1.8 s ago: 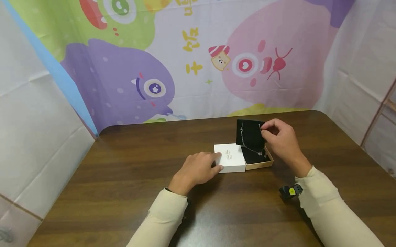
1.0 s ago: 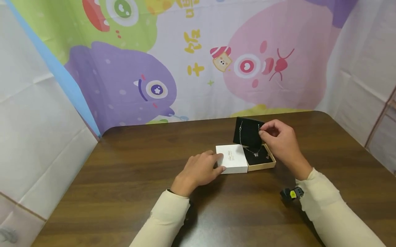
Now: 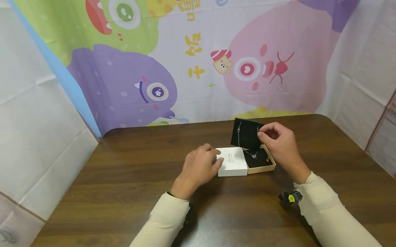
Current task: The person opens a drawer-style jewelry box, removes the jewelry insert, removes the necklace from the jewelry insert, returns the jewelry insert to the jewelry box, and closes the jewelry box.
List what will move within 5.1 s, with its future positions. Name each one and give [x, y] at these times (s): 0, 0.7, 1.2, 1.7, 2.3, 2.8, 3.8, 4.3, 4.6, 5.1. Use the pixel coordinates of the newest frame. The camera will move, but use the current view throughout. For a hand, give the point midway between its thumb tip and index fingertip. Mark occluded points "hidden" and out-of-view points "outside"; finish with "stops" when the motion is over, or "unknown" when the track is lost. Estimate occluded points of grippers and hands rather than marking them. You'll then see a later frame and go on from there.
black foam jewelry insert: [246, 134] [242, 134] [239, 133] [235, 134] [236, 134] [237, 136] [238, 137] [237, 139] [237, 141] [242, 146]
thin silver necklace: [249, 152] [245, 153] [240, 151] [236, 151] [239, 155] [243, 156] [236, 147] [232, 146] [230, 140] [229, 139]
left hand: [218, 155] [236, 161] [243, 162] [248, 165] [249, 165] [246, 166] [230, 155] [223, 148] [218, 143] [215, 139]
right hand: [254, 132] [251, 132] [248, 132] [245, 133] [245, 133] [245, 133] [245, 133] [244, 135] [245, 135] [248, 136]

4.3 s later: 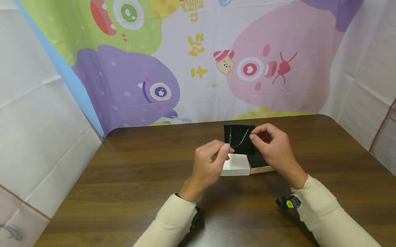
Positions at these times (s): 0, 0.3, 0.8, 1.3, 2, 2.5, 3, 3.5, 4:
black foam jewelry insert: [239, 139] [240, 140] [245, 146] [247, 151] [249, 154] stops
thin silver necklace: [235, 145] [232, 140] [232, 139] [229, 139] stops
left hand: [226, 148] [220, 143] [217, 138] [215, 137] stops

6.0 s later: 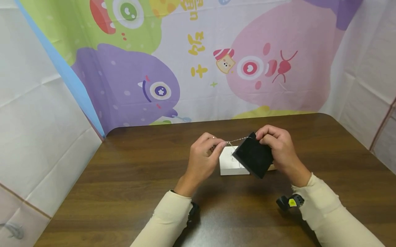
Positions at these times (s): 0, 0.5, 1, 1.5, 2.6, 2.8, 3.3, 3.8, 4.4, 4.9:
black foam jewelry insert: [254, 155] [254, 156] [254, 157] [253, 160] [254, 171] [255, 170] [255, 166] [254, 163] [256, 160] [257, 158]
thin silver necklace: [232, 143] [231, 144] [230, 145] [228, 145] stops
right hand: [254, 138] [254, 139] [253, 139] [252, 142] [247, 152] [247, 151] [249, 148] [252, 145] [254, 142] [255, 142]

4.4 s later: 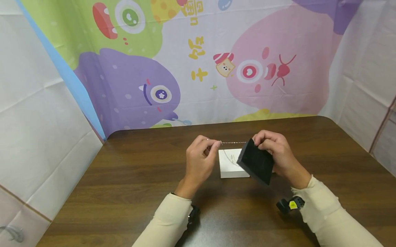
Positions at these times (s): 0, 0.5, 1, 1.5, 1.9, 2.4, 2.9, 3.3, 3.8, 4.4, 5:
thin silver necklace: [226, 147] [226, 147] [225, 147] [219, 151] [218, 151] [209, 151] [204, 154] [196, 152] [192, 151] stops
left hand: [216, 143] [215, 143] [215, 143] [214, 143] [213, 142] [204, 138] [196, 136] [191, 134] [186, 133] [184, 133] [182, 134]

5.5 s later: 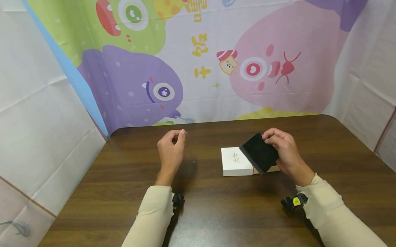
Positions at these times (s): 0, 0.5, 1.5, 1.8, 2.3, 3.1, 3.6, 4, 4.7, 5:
thin silver necklace: [192, 152] [191, 153] [193, 158] [192, 159] stops
left hand: [183, 132] [183, 133] [189, 137] [188, 137] [191, 143] [192, 146] stops

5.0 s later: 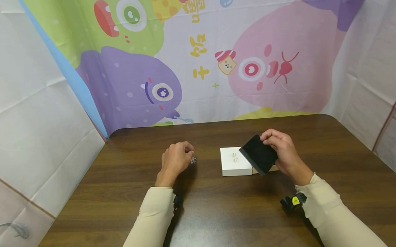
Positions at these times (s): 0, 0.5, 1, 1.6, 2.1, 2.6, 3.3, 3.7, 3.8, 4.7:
black foam jewelry insert: [259, 155] [258, 154] [257, 152] [258, 148] [261, 147] [261, 147] [262, 147] [263, 147] [264, 147] [265, 150]
left hand: [192, 149] [194, 150] [197, 149] [199, 152] [201, 153] stops
right hand: [258, 139] [258, 139] [257, 139] [260, 136] [263, 136] [264, 135] [266, 135] [268, 135] stops

